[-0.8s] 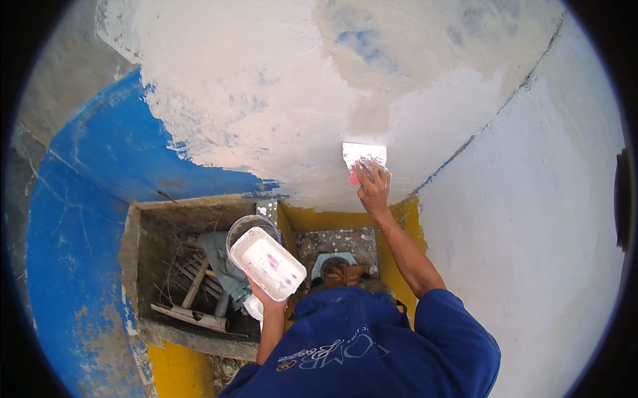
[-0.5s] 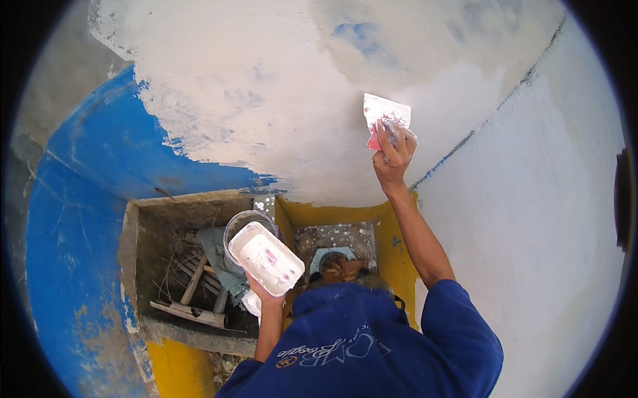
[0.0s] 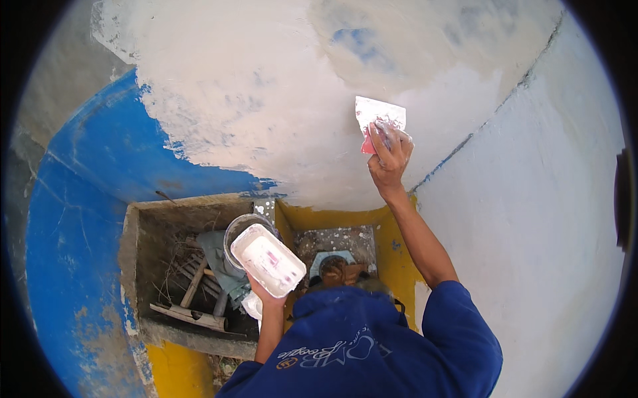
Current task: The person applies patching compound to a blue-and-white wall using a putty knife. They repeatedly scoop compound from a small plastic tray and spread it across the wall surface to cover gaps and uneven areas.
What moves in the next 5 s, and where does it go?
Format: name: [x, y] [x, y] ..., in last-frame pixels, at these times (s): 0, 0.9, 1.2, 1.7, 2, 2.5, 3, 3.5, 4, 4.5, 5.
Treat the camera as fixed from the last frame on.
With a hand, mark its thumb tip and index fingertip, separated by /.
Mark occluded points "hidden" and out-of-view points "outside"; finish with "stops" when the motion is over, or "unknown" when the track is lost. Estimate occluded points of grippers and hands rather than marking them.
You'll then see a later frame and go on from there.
putty knife with red grip: [380, 120] [352, 174] [307, 233] [281, 258] [294, 258] [381, 157] [346, 134] [337, 140] [376, 135] [369, 157] [325, 141]
small rectangular plastic tray of compound: [268, 261] [272, 257] [290, 257] [285, 257] [289, 257] [284, 259] [273, 264] [275, 258] [275, 261] stops
left hand: [248, 267]/[261, 249] [249, 262]/[264, 242] [256, 259]/[278, 240] [258, 260]/[269, 241] [255, 260]/[273, 239] [259, 262]/[273, 245] [250, 264]/[268, 248] [249, 260]/[265, 242] [252, 262]/[267, 245] stops
right hand: [376, 155]/[367, 132] [363, 191]/[357, 174] [314, 237]/[311, 218] [296, 266]/[291, 250] [301, 254]/[297, 241] [380, 172]/[383, 157] [332, 158]/[337, 134] [331, 167]/[328, 143] [363, 156]/[373, 137] [361, 176]/[369, 156] [323, 166]/[325, 140]

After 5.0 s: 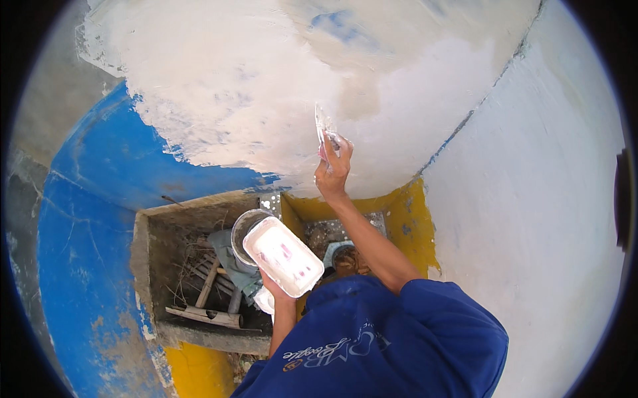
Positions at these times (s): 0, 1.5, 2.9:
putty knife with red grip: [323, 129] [308, 141] [396, 98]
right hand: [324, 155]/[322, 129] [322, 163]/[307, 141] [382, 128]/[385, 102]

